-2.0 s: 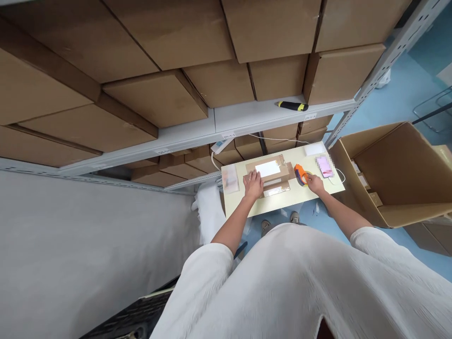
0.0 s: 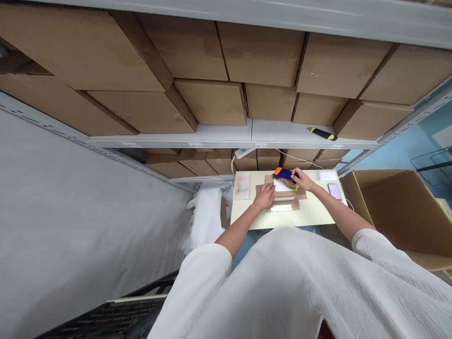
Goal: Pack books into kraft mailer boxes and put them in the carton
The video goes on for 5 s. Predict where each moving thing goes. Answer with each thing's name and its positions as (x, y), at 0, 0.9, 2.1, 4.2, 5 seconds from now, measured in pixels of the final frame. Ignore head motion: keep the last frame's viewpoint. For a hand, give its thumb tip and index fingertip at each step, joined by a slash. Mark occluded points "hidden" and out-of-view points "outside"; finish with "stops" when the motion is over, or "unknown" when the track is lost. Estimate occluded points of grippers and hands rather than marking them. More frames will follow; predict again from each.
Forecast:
orange and blue tape dispenser: (285, 177) (300, 180) (302, 182) (284, 181) (284, 180)
left hand: (274, 195)/(276, 186) (274, 195)/(275, 186) (293, 182)/(286, 177) unknown
right hand: (291, 177)/(292, 176) (300, 189)/(301, 178) (301, 188)/(306, 183) (291, 185)/(290, 178) (291, 185)/(290, 178)

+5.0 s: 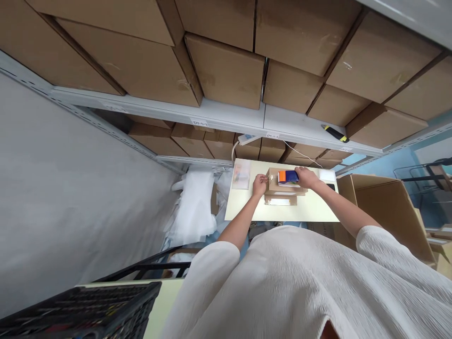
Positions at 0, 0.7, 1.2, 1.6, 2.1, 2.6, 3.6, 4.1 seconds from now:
orange and blue tape dispenser: (289, 176) (294, 176) (312, 176) (337, 179) (333, 180) (328, 180) (333, 189) (327, 191)
left hand: (264, 181)/(264, 177) (275, 187)/(276, 170) (273, 187)/(275, 172) (273, 186)/(274, 171) (273, 187)/(274, 172) (276, 187)/(275, 172) (277, 188)/(277, 174) (275, 188)/(277, 176)
right hand: (295, 181)/(295, 174) (296, 182)/(294, 175) (308, 183)/(306, 176) (330, 185)/(330, 178) (327, 184)/(322, 179) (319, 186)/(314, 178) (318, 187)/(324, 193) (316, 196)/(318, 194)

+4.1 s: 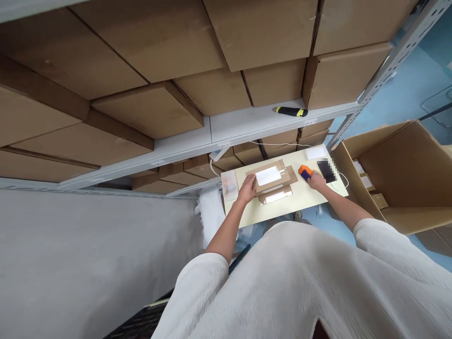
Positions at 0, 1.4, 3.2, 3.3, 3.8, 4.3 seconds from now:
left hand: (258, 188)/(257, 175) (257, 179)/(248, 170) unknown
right hand: (308, 178)/(311, 175) (281, 171)/(283, 157) (291, 170)/(293, 170) (294, 167)/(295, 166) (276, 168)/(274, 160) (279, 183)/(270, 158)

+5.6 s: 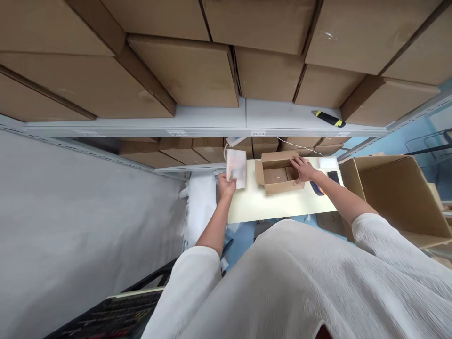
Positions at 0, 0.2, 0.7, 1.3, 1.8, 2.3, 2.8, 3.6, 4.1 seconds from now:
orange and blue tape dispenser: (317, 188) (317, 188) (317, 188) (317, 188) (317, 188) (317, 188) (317, 183) (320, 167) (290, 161)
book wrapped in white foam: (247, 160) (248, 157) (286, 175) (286, 175) hidden hidden hidden hidden hidden
right hand: (293, 185)/(288, 159) (292, 185)/(289, 158) (299, 181)/(306, 158) (304, 165)/(302, 155) (296, 156)/(297, 150) (302, 169)/(299, 167) (315, 187)/(318, 188) (325, 169)/(322, 164) (294, 158)/(293, 157)

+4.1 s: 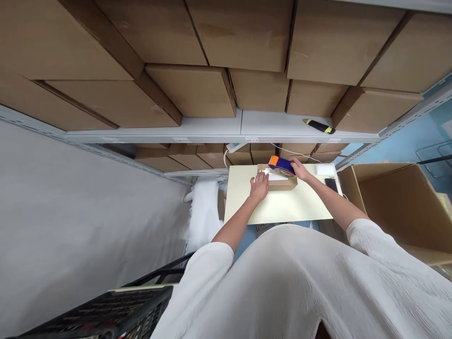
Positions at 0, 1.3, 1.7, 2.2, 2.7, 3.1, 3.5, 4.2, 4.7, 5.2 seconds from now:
orange and blue tape dispenser: (282, 166) (288, 168) (286, 167) (287, 168) (293, 169) (321, 172) (310, 175) (301, 181) (310, 188) (313, 188)
left hand: (266, 183)/(270, 174) (249, 169)/(244, 163) (253, 174)/(246, 173) (258, 175)/(258, 169) (267, 181)/(268, 165) (266, 181)/(267, 166) (266, 181)/(267, 166) (266, 182)/(269, 167) stops
right hand: (288, 164)/(288, 163) (289, 176)/(293, 169) (287, 175)/(292, 168) (289, 175)/(292, 168) (300, 176)/(299, 168) (331, 178)/(327, 171) (321, 180)/(316, 173) (304, 189)/(304, 179) (313, 188)/(317, 189) (317, 193)/(316, 191)

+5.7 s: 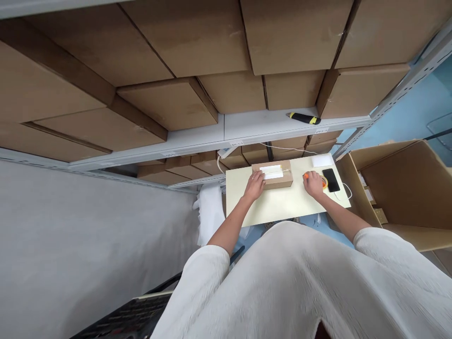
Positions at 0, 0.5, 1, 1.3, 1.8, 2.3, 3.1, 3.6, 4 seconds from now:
left hand: (263, 181)/(266, 173) (267, 188)/(264, 173) (269, 180)/(266, 172) (292, 175)/(294, 168) (310, 168)/(312, 163) (307, 169)/(309, 165) (319, 159)/(320, 161) (308, 158)/(309, 160) (306, 157)/(307, 158)
right hand: (303, 180)/(304, 173) (275, 185)/(275, 171) (293, 180)/(298, 172) (320, 175)/(321, 172) (322, 163)/(321, 163) (313, 163)/(315, 162) (327, 158)/(326, 159) (339, 158)/(336, 160) (339, 159)/(338, 161)

